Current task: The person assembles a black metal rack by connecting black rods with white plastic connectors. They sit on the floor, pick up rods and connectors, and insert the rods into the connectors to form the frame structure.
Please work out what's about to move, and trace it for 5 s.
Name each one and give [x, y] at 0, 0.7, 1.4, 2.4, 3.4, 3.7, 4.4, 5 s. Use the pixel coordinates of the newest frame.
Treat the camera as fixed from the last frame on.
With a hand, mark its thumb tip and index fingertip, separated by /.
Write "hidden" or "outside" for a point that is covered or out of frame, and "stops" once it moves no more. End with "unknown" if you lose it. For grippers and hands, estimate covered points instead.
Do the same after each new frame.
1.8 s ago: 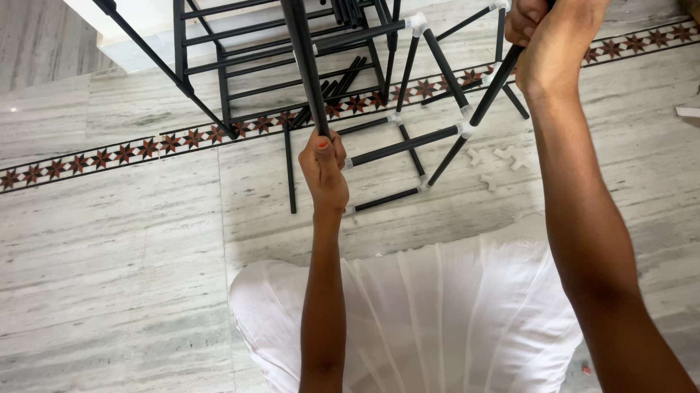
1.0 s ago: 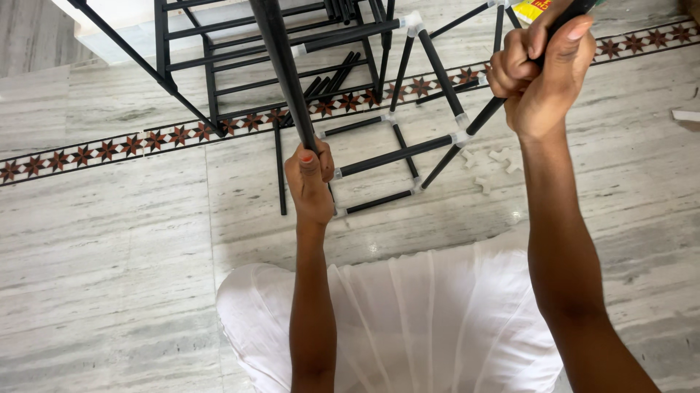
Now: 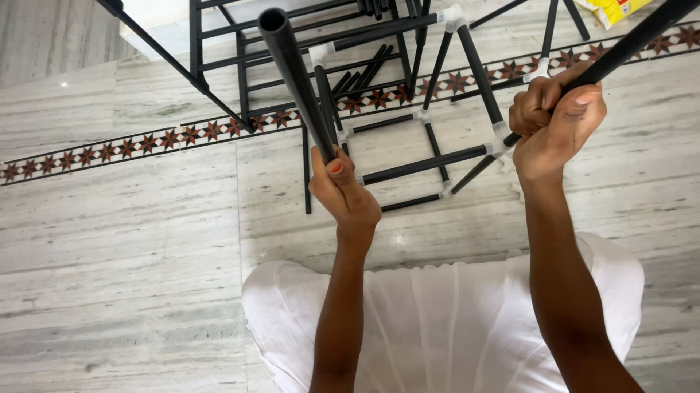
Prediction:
cube frame of black rods and white connectors: [407, 136] [421, 138] [399, 135] [425, 142] [398, 137] [411, 136] [414, 137] [416, 143]
branched section of black rods and connectors: [548, 33] [548, 33] [548, 33] [548, 33] [548, 33] [577, 5] hidden [283, 233]
left hand: [331, 166]/[349, 170] [343, 167]/[360, 177] [320, 172]/[345, 165] [386, 237]/[365, 213] [341, 198]/[340, 196] [364, 203]/[361, 201] [361, 210]/[359, 205] [364, 211]/[362, 209]
right hand: [592, 101]/[552, 110] [620, 96]/[574, 101] [538, 118]/[514, 114] [412, 240]/[414, 225] [534, 100]/[566, 69] [552, 87]/[554, 74] [575, 183]/[594, 163] [443, 199]/[429, 187]

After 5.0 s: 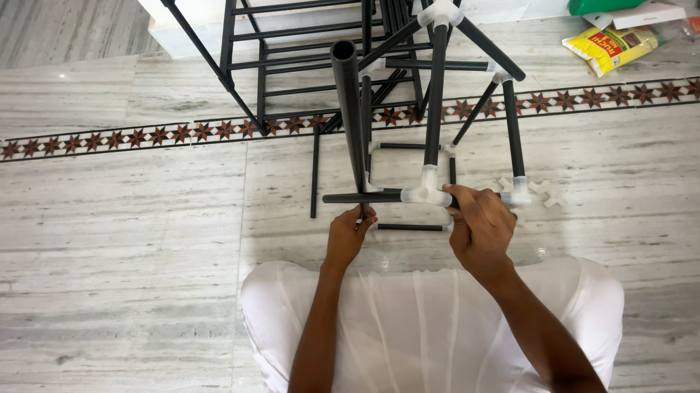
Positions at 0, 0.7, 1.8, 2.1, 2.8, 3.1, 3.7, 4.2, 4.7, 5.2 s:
cube frame of black rods and white connectors: [427, 158] [435, 153] [432, 150] [432, 152] [425, 155] [425, 155] [421, 157] [439, 151] stops
branched section of black rods and connectors: [434, 115] [424, 112] [547, 123] [546, 119] [528, 120] [504, 128] [532, 126] [490, 124] [487, 115] [488, 109]
left hand: [374, 215]/[372, 214] [372, 216]/[364, 193] [352, 207]/[360, 206] [357, 206]/[364, 207] [335, 79]/[328, 53] [376, 41]/outside [375, 45]/[360, 40] [342, 69]/[345, 50] [349, 85]/[347, 61] [349, 198]/[352, 185]
right hand: [458, 200]/[449, 186] [454, 197]/[452, 178] [538, 200]/[535, 180] [538, 190]/[542, 177] [519, 191]/[526, 176] [522, 208]/[514, 190] [527, 206]/[528, 189] [514, 201]/[524, 193] [517, 202]/[521, 181] [512, 199]/[518, 186]

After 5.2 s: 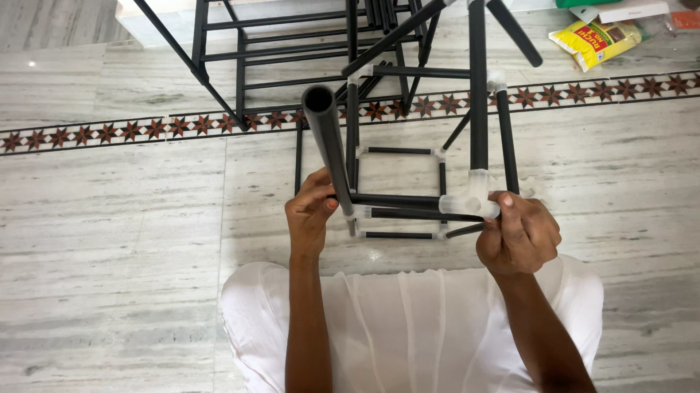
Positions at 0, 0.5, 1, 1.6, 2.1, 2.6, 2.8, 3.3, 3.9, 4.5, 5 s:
branched section of black rods and connectors: [479, 115] [471, 110] [467, 110] [453, 103] [448, 97] [459, 95] [457, 97] [474, 104] [463, 98] [446, 98] [441, 108]
left hand: [337, 201]/[339, 187] [335, 195]/[340, 183] [348, 196]/[340, 183] [339, 201]/[333, 197] [336, 202]/[332, 197] [369, 221]/[314, 193] [385, 221]/[340, 188] [388, 218]/[350, 187] [349, 68]/[341, 51] [339, 81]/[340, 69] [304, 119]/[306, 103]
right hand: [499, 204]/[506, 191] [475, 204]/[487, 186] [520, 246]/[538, 166] [515, 222]/[522, 184] [524, 227]/[527, 211] [483, 92]/[498, 54] [476, 70]/[477, 62] [491, 72]/[499, 55] [490, 78]/[506, 29] [484, 76]/[496, 53] [527, 87]/[539, 64]

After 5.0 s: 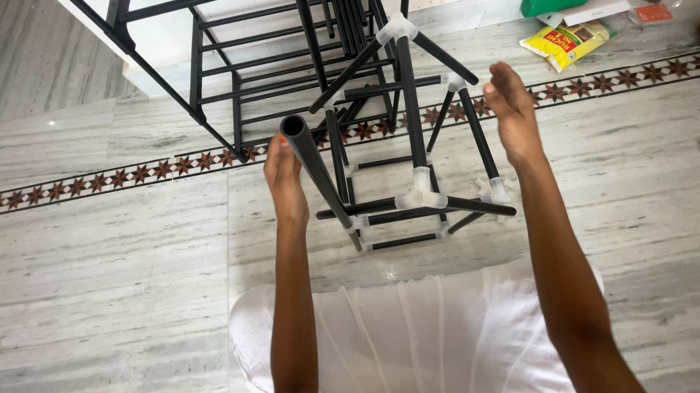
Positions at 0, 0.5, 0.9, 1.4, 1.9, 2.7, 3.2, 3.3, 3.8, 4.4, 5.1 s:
cube frame of black rods and white connectors: [407, 164] [407, 164] [400, 164] [398, 163] [398, 163] [409, 164] [400, 178] [396, 174] [368, 172] [368, 172] [346, 162]
branched section of black rods and connectors: [412, 115] [412, 115] [412, 115] [406, 108] [408, 102] [414, 97] [493, 110] [501, 110] [549, 110] [525, 178] [680, 184]
left hand: [285, 141]/[288, 126] [358, 223]/[301, 202] [359, 224]/[323, 202] [356, 223]/[325, 202] [357, 224]/[326, 203] [344, 226]/[331, 200] [337, 230]/[316, 209] [338, 227]/[330, 210] [303, 249]/[290, 236] [444, 262]/[431, 234] [327, 226]/[304, 199]
right hand: [487, 85]/[496, 64] [482, 237]/[486, 163] [493, 219]/[487, 174] [499, 211]/[491, 180] [501, 201]/[497, 188] [507, 207]/[501, 186] [547, 183]/[534, 176] [547, 184]/[535, 175] [547, 207]/[551, 184] [561, 286]/[562, 277] [690, 198]/[676, 189]

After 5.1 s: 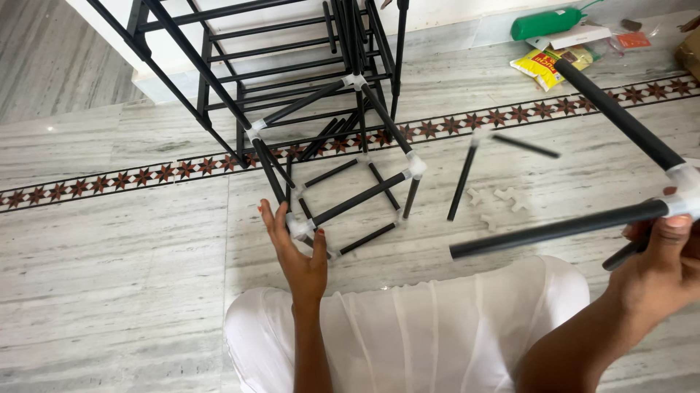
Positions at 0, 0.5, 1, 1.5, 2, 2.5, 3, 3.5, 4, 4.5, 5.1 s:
branched section of black rods and connectors: [656, 196] [527, 236] [458, 298] [560, 214] [459, 226] [400, 237] [337, 290] [323, 325] [359, 294] [361, 235] [374, 309]
short black rod: hidden hidden [390, 300] [522, 335] [370, 261] [352, 253] [305, 316] [300, 342] [325, 300] [346, 265] [334, 276]
short black rod: hidden hidden hidden hidden hidden hidden hidden hidden [382, 262] [393, 258] [379, 342]
white plastic connector: hidden hidden hidden hidden [440, 224] [363, 240] [322, 295] [320, 324] [320, 253] [365, 226] hidden
left hand: [317, 232]/[295, 204] [378, 268]/[363, 237] [420, 302]/[413, 302] [491, 323]/[494, 342] [376, 245]/[384, 233] [374, 241]/[373, 252] [335, 278]/[317, 304] [310, 308]/[301, 322] [298, 252]/[326, 268] [355, 240]/[348, 215] [355, 252]/[349, 267]
right hand: [667, 211]/[654, 202] [562, 240]/[563, 213] [465, 295]/[458, 267] [590, 185]/[564, 189] [451, 232]/[449, 211] [386, 251]/[388, 228] [346, 305]/[364, 290] [362, 364]/[372, 362] [369, 261]/[360, 251] [381, 261]/[381, 258] [355, 305]/[355, 318]

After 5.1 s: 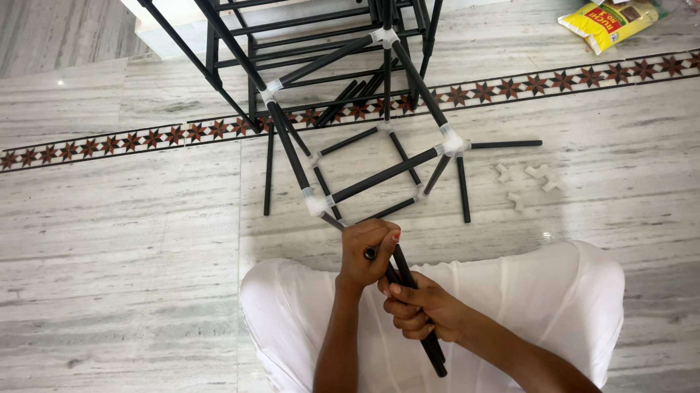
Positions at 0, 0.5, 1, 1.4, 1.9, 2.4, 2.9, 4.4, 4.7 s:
branched section of black rods and connectors: [413, 289] [400, 265] [405, 250] hidden hidden hidden hidden hidden hidden
short black rod: [372, 253] [367, 240] [365, 223] [353, 240] [397, 232] [403, 241] [397, 231] [428, 167] [428, 167]
short black rod: [418, 322] [416, 282] [433, 258] [439, 384] [441, 232] [438, 225] [516, 173] [445, 161] [435, 165]
white plastic connector: hidden hidden hidden [354, 217] [384, 208] [404, 217] [509, 163] [526, 181] [526, 181]
left hand: [396, 230]/[388, 244] [384, 217]/[383, 234] [377, 205]/[377, 230] [349, 199]/[352, 206] [372, 198]/[377, 194] [398, 208]/[392, 198] [406, 200]/[409, 202] [429, 230]/[426, 218] [422, 217]/[424, 215]
right hand: [394, 284]/[393, 296] [388, 274]/[393, 276] [410, 256]/[406, 247] [419, 357]/[412, 349] [421, 217]/[420, 215] [409, 227]/[411, 214] [504, 187]/[509, 185] [433, 192]/[441, 164] [430, 190]/[441, 165]

